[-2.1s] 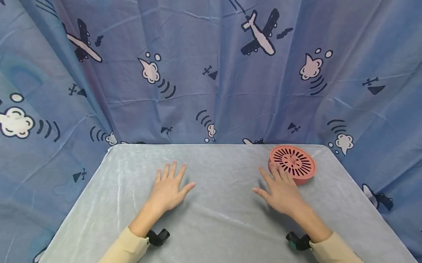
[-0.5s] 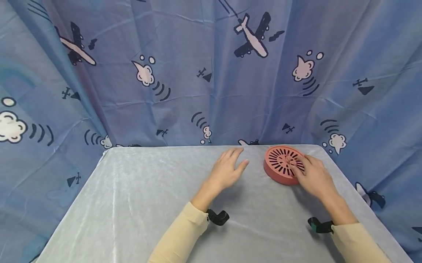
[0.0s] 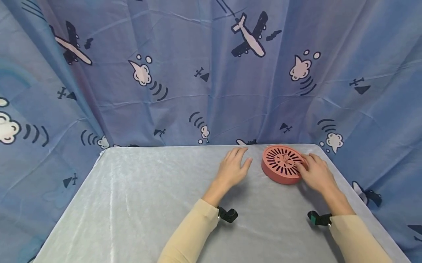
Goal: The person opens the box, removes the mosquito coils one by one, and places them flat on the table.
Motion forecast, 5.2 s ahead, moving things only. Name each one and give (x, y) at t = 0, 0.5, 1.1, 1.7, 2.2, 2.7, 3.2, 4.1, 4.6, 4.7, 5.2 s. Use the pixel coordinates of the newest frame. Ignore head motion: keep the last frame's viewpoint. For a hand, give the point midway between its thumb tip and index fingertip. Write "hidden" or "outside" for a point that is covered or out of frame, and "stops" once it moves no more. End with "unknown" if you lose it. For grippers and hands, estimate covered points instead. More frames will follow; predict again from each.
round salmon-pink box base: (283, 167) (283, 167) (283, 167) (283, 168) (278, 168) (267, 167) (256, 167) (234, 167) (221, 169) (218, 170) (212, 174)
slotted salmon-pink lid: (284, 160) (284, 160) (284, 161) (283, 161) (278, 162) (268, 160) (257, 160) (234, 160) (221, 162) (218, 164) (212, 169)
left hand: (256, 152) (263, 153) (271, 159) (274, 160) (269, 161) (259, 159) (249, 159) (225, 161) (212, 164) (209, 165) (202, 169)
right hand: (306, 158) (306, 159) (304, 159) (304, 161) (300, 163) (290, 162) (279, 161) (256, 161) (244, 162) (242, 164) (234, 168)

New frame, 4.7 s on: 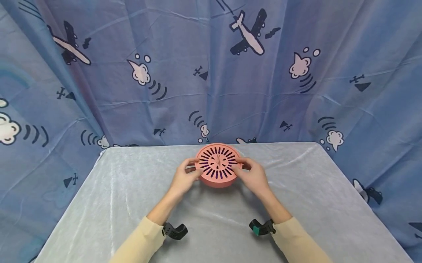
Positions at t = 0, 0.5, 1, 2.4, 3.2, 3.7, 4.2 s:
round salmon-pink box base: (218, 169) (211, 173) stops
slotted salmon-pink lid: (218, 163) (211, 168) stops
left hand: (209, 164) (201, 168) stops
right hand: (241, 163) (234, 167) (235, 169) (242, 165) (222, 163) (218, 163) (218, 163)

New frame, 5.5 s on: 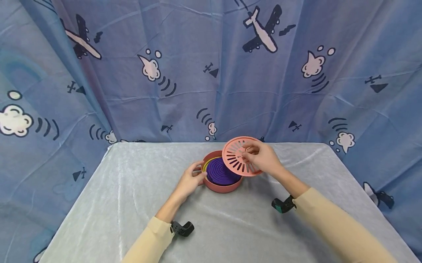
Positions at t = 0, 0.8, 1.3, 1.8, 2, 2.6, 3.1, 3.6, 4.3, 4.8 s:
slotted salmon-pink lid: (244, 156) (257, 147) (252, 155) stops
right hand: (249, 150) (263, 140) (258, 148) (258, 150) (262, 148) (249, 145) (233, 152) (224, 157) (224, 160) (225, 162)

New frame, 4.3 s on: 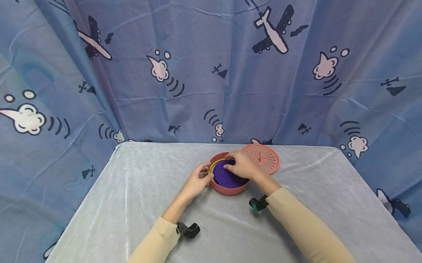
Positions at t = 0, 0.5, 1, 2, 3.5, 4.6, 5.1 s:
purple spiral mosquito coil: (231, 172) (230, 173) (230, 173) (231, 171) (289, 165) (297, 173) (297, 174)
right hand: (231, 162) (232, 164) (233, 162) (244, 162) (305, 158) (315, 170) (323, 172)

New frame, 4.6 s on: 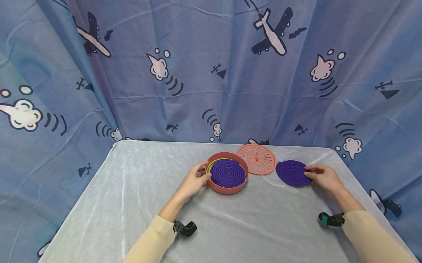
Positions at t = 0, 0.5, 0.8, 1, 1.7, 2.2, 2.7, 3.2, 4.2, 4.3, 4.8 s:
right hand: (311, 170) (319, 172) (308, 168) (297, 165) (269, 160) (253, 160) (240, 158) (231, 158) (228, 161) (228, 160) (235, 160)

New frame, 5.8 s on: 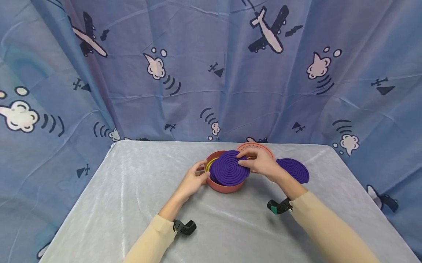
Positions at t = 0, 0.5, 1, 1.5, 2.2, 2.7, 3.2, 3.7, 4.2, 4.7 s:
purple spiral mosquito coil: (230, 168) (247, 173) (275, 177) (302, 179) (328, 183) (332, 189) (331, 190) stops
right hand: (245, 159) (262, 166) (291, 170) (318, 173) (343, 177) (347, 184) (355, 188) (342, 181) (309, 168) (279, 161)

